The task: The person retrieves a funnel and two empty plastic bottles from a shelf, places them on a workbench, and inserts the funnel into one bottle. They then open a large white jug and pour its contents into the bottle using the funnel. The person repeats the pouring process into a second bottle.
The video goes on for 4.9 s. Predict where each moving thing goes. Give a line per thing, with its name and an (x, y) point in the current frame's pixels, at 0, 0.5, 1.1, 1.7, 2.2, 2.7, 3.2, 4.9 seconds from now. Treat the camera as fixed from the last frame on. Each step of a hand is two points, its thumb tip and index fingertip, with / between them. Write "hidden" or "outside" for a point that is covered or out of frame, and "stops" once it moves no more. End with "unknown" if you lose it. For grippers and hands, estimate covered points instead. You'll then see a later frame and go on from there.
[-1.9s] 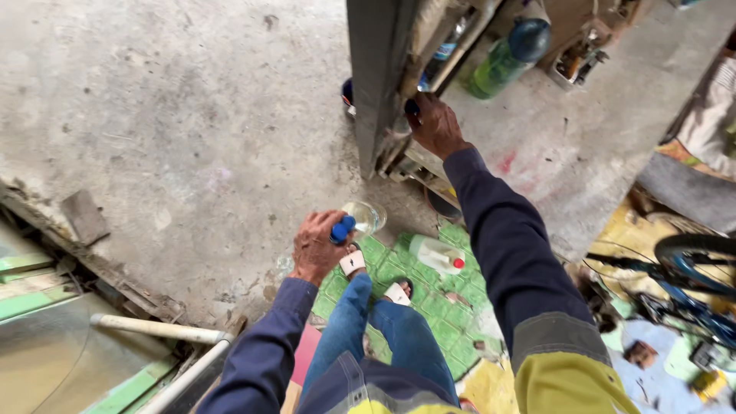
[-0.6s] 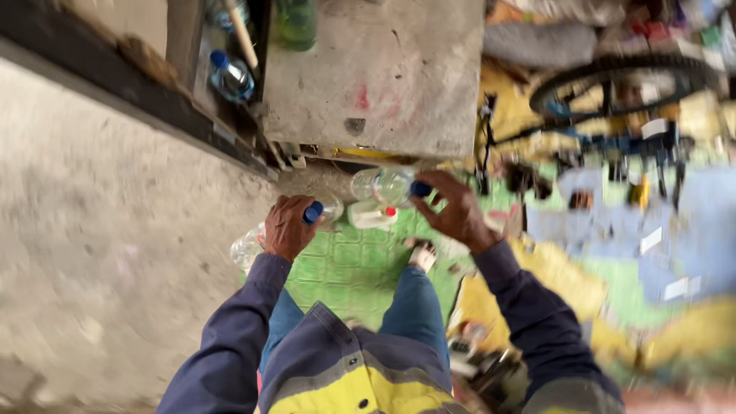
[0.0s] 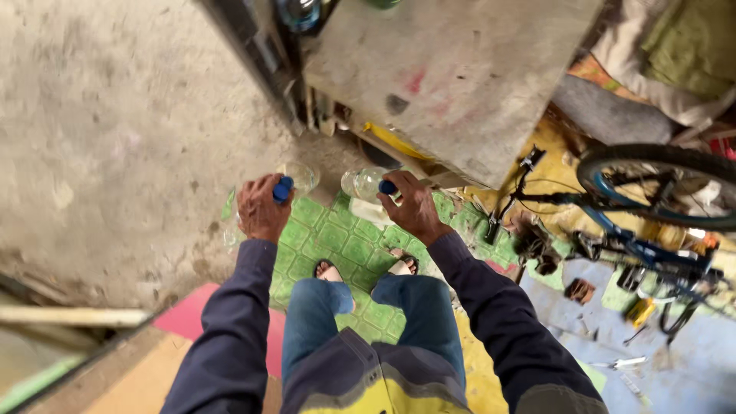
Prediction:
clear empty plastic bottle with colourful label: (365, 184) (317, 181) (321, 179) (329, 180) stops
yellowish clear plastic bottle with blue label: (299, 179) (277, 187) (302, 183) (309, 180) (304, 190) stops
clear plastic bottle with blue cap: (238, 224) (239, 234) (275, 208) (279, 205) (280, 213) (282, 211) (281, 213) hidden
blue bottle cap: (388, 187) (333, 175) (325, 168) (334, 168) stops
blue bottle cap: (286, 182) (273, 190) (296, 180) (305, 174) (302, 182) stops
left hand: (290, 186)/(282, 174) (279, 193)/(267, 183) (301, 187)/(294, 179) (308, 184)/(300, 174) (305, 191)/(296, 181) (291, 195)/(282, 193) (293, 201)/(280, 195) (258, 32)/(233, 9)
right hand: (381, 199)/(385, 178) (334, 183)/(330, 169) (320, 175)/(318, 163) (334, 176)/(331, 161) (305, 189)/(295, 178) (303, 190)/(297, 180) (307, 191)/(298, 177) outside

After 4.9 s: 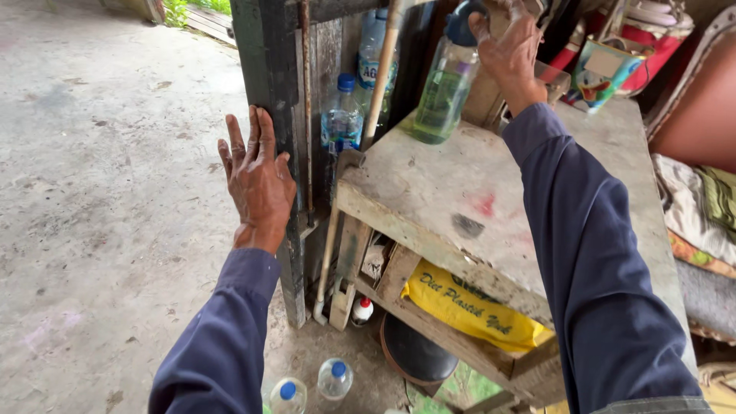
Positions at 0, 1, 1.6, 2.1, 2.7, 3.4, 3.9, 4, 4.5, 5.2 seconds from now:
blue plastic funnel: (466, 23) (372, 294) (347, 358) (338, 352) (328, 349) (317, 351) stops
left hand: (283, 154)/(263, 111) (330, 251)/(302, 211) (351, 357)/(335, 319) (318, 347)/(330, 341) (314, 354)/(320, 344) (304, 358)/(317, 348) (306, 353)/(323, 356) (305, 353)/(323, 358) (307, 353)/(317, 348) (304, 354)/(317, 350)
right hand: (471, 14)/outside (365, 273)/(369, 269) (357, 321)/(352, 328) (364, 375)/(365, 357) (343, 380)/(349, 367) (347, 381)/(338, 371) (340, 380)/(344, 365) (342, 381)/(343, 366) (340, 382)/(339, 366) (342, 384)/(341, 359)

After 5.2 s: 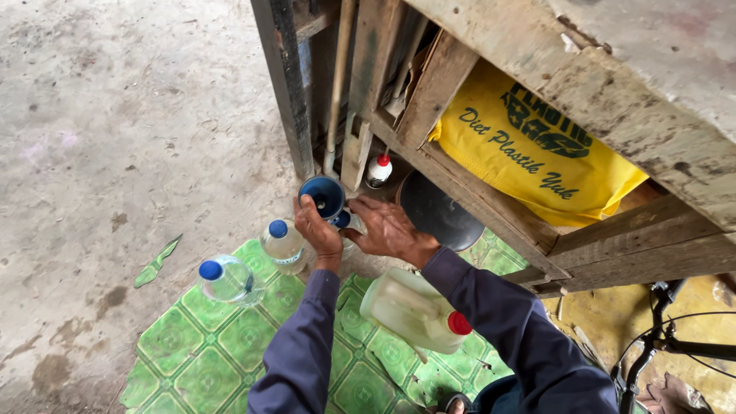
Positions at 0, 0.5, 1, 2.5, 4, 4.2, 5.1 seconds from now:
clear empty plastic bottle with colourful label: (347, 230) (346, 237) (346, 234) (348, 233) outside outside outside
blue plastic funnel: (321, 198) (322, 199) (323, 197) (324, 196) outside (433, 2) outside
left hand: (305, 198)/(322, 198) (303, 198)/(324, 197) (304, 196)/(322, 194) (304, 195)/(322, 192) outside outside outside
right hand: (346, 235)/(347, 209) (350, 232)/(346, 214) (348, 230)/(343, 213) (354, 235)/(345, 210) outside outside unknown

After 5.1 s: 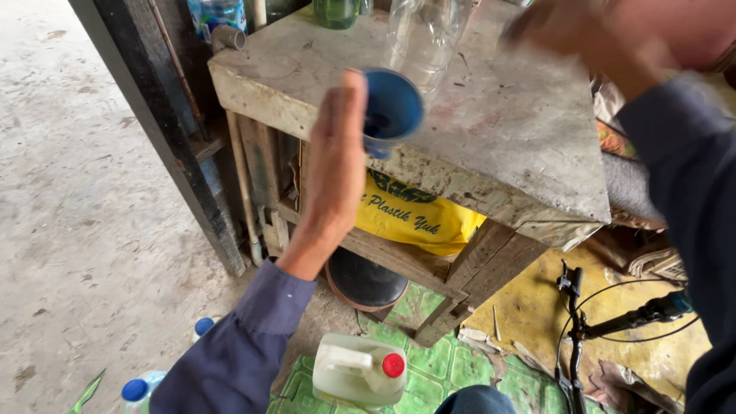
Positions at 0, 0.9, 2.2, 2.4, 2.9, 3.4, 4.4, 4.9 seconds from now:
yellowish clear plastic bottle with blue label: (206, 331) hidden (221, 351) (221, 355) (215, 320) (217, 169) outside outside
blue plastic funnel: (385, 107) (356, 171) (163, 317) (162, 321) (104, 307) hidden hidden hidden
large white jug with red cap: (359, 370) (359, 370) (375, 366) (378, 371) (376, 411) outside outside outside
blue bottle cap: (204, 327) hidden hidden hidden hidden (129, 34) hidden hidden
left hand: (345, 92)/(359, 79) (340, 179)/(327, 153) (208, 342)/(208, 336) (215, 340)/(216, 328) (189, 320)/(182, 317) (137, 110)/(119, 117) outside outside

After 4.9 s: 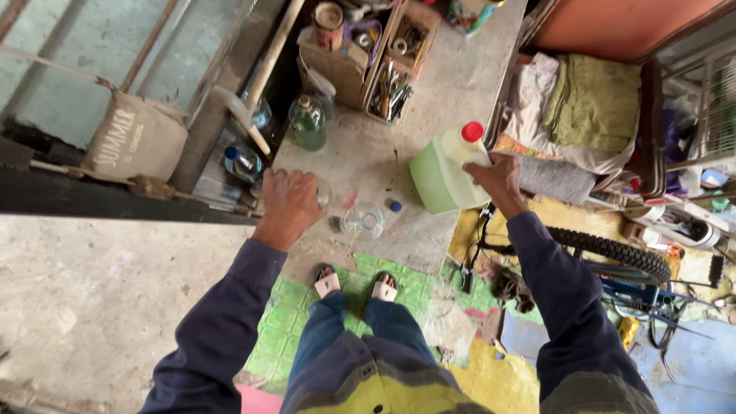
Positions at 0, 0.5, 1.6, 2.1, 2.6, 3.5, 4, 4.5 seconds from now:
clear empty plastic bottle with colourful label: (362, 221) (362, 221) (385, 202) (385, 186) (390, 182) stops
yellowish clear plastic bottle with blue label: (319, 192) (319, 197) (331, 188) (333, 169) (330, 170) (324, 169) (324, 175) (325, 170)
blue bottle cap: hidden (315, 196) (331, 183) (333, 160) (325, 158) (328, 157) (346, 202) (361, 237)
left hand: (310, 195)/(309, 188) (315, 205)/(309, 194) (326, 191)/(325, 177) (333, 171)/(328, 156) (328, 173)/(319, 152) (333, 181)/(318, 147) (331, 182)/(314, 151) (326, 184)/(306, 148)
right hand: (466, 167)/(473, 167) (382, 255)/(389, 198) (378, 224)/(392, 180) (372, 210)/(395, 156) (376, 204)/(406, 152) (318, 165)/(334, 150) (331, 169)/(313, 155) (351, 240)/(354, 228)

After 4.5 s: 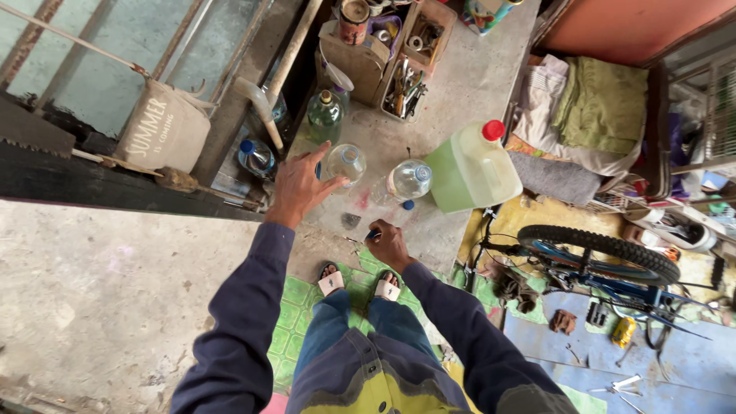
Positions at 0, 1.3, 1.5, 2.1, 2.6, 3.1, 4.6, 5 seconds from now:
clear plastic bottle with blue cap: hidden (263, 303) (263, 303) (263, 303) (263, 303) (263, 303) (296, 176) (299, 164)
blue plastic funnel: (317, 170) (452, 167) (445, 164) (433, 167) stops
blue bottle cap: (374, 235) hidden hidden hidden (353, 213) stops
left hand: (345, 180)/(325, 143) (367, 213)/(373, 195) (365, 215)/(369, 198) (363, 211)/(367, 198) (259, 246)/(262, 241) (267, 298)/(244, 296) (306, 174)/(286, 159) (305, 158)/(292, 145)
right hand: (364, 237)/(366, 225) (461, 165)/(457, 168) (455, 162)/(452, 165) (456, 153)/(445, 171) (458, 212)/(439, 219) (361, 275)/(357, 278) (297, 182)/(300, 166) (294, 166)/(296, 149)

